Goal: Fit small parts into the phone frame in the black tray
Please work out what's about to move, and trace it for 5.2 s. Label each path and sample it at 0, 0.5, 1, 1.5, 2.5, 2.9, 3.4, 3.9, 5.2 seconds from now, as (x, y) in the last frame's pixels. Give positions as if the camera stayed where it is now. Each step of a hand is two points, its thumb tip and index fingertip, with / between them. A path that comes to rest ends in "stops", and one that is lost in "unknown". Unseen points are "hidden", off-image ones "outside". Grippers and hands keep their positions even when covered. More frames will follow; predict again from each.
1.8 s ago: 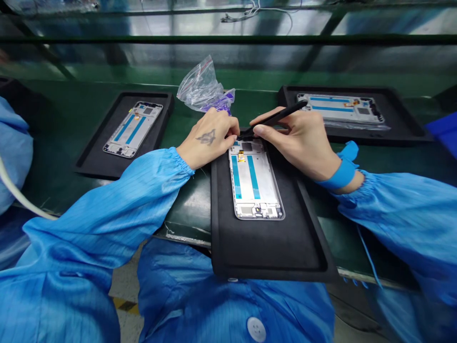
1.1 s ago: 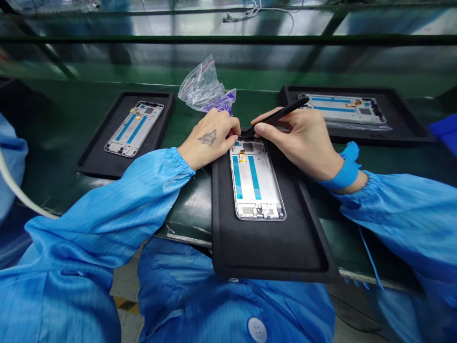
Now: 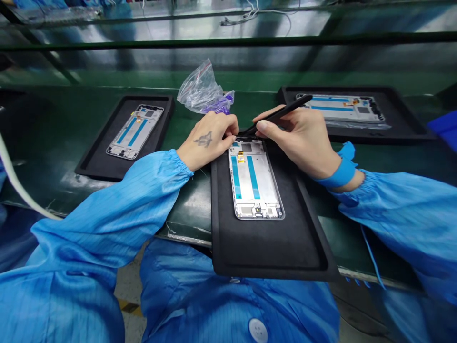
black tweezers: (277, 115) (273, 119) (276, 108) (286, 103) (319, 126) (318, 127) (315, 126) (313, 125) hidden
black tray with phone frame: (265, 202) (265, 202) (265, 202) (262, 190) (236, 189) (178, 171) (170, 151) (129, 114) (125, 130)
left hand: (228, 135)/(235, 136) (227, 135)/(235, 133) (234, 146)/(234, 147) (267, 248)/(256, 238) (207, 246)/(210, 237) (131, 236)/(140, 225) (115, 228)/(135, 210) (103, 165)/(112, 159) (266, 130)/(282, 130)
right hand: (251, 123)/(253, 124) (250, 126)/(250, 126) (266, 112)/(260, 111) (271, 108)/(266, 107) (306, 128)/(293, 119) (301, 131)/(290, 122) unknown

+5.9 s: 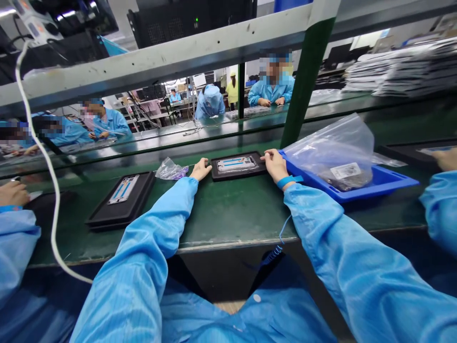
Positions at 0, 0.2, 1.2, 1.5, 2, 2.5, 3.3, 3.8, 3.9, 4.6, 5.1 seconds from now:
black tweezers: hidden hidden (236, 160) (250, 170) (244, 173) (246, 174) (244, 178) (248, 184) (247, 182) (243, 209) (232, 159)
black tray with phone frame and film: (238, 166) (237, 167) (215, 199) stops
left hand: (209, 166)/(207, 160) (213, 160)/(213, 156) (225, 280)/(215, 279) unknown
right hand: (263, 151)/(263, 152) (263, 152)/(263, 153) (228, 159)/(229, 159) (242, 170)/(238, 167) (240, 177)/(232, 167) (238, 173)/(234, 169) (236, 179)/(232, 176) (238, 182)/(233, 181) (238, 182)/(233, 180) (242, 211)/(226, 205) (223, 158)/(221, 157)

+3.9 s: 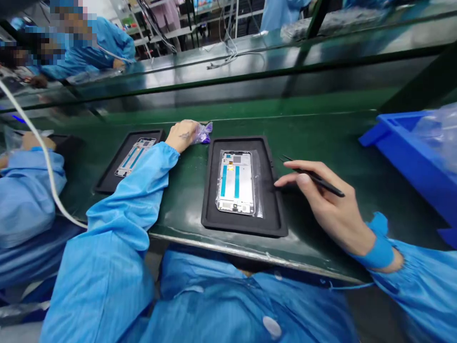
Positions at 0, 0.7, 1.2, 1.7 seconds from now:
black tweezers: (316, 179) (292, 224) (292, 125) (281, 146)
left hand: (193, 134)/(196, 134) (192, 132)/(197, 130) (184, 128)/(188, 127) (239, 154)/(240, 151)
right hand: (295, 173)/(285, 166) (286, 219)/(263, 209) (275, 121)/(269, 118) (263, 139)/(261, 146)

